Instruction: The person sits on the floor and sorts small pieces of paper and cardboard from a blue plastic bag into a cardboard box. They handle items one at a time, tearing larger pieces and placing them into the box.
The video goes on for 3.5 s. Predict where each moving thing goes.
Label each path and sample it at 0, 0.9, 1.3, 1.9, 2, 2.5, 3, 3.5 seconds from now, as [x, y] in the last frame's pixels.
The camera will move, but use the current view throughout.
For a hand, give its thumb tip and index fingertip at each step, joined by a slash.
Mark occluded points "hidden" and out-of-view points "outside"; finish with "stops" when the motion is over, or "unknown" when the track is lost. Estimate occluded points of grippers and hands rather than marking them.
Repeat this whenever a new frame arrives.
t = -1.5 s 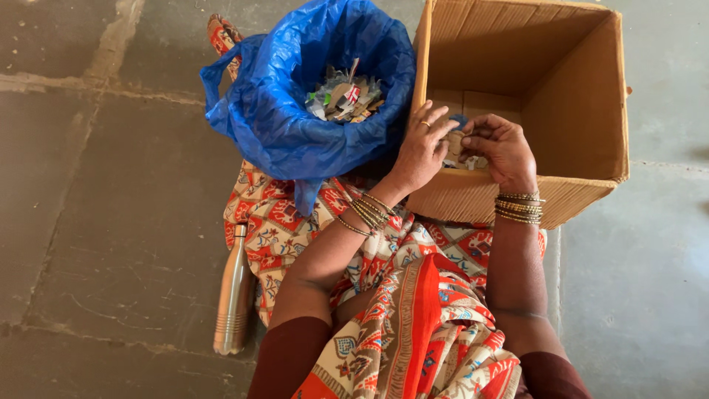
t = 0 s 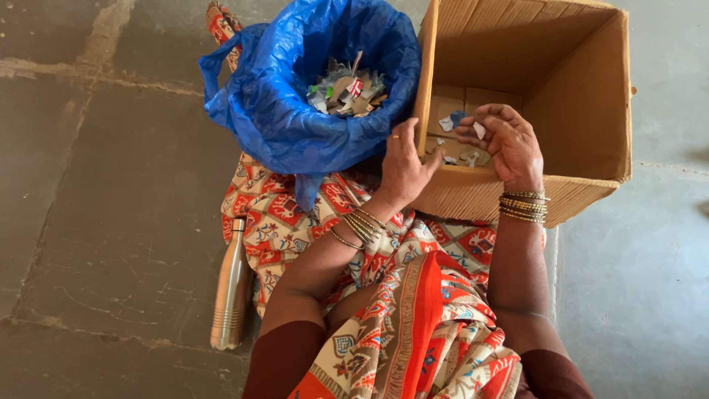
open cardboard box: [523, 111] [527, 112] [531, 108] [530, 98] stops
blue scrap piece: [458, 117] [458, 117] [458, 117] [467, 105] [467, 109] [455, 130] hidden hidden
left hand: [440, 151]/[412, 118] [427, 167]/[411, 132] [431, 178]/[418, 135] [424, 188]/[414, 147] stops
right hand: [490, 117]/[481, 113] [435, 81]/[434, 57] [476, 113]/[475, 101] [464, 145]/[465, 135] [466, 150]/[466, 139] [456, 143]/[461, 134] [425, 186]/[425, 183] [432, 188]/[430, 186]

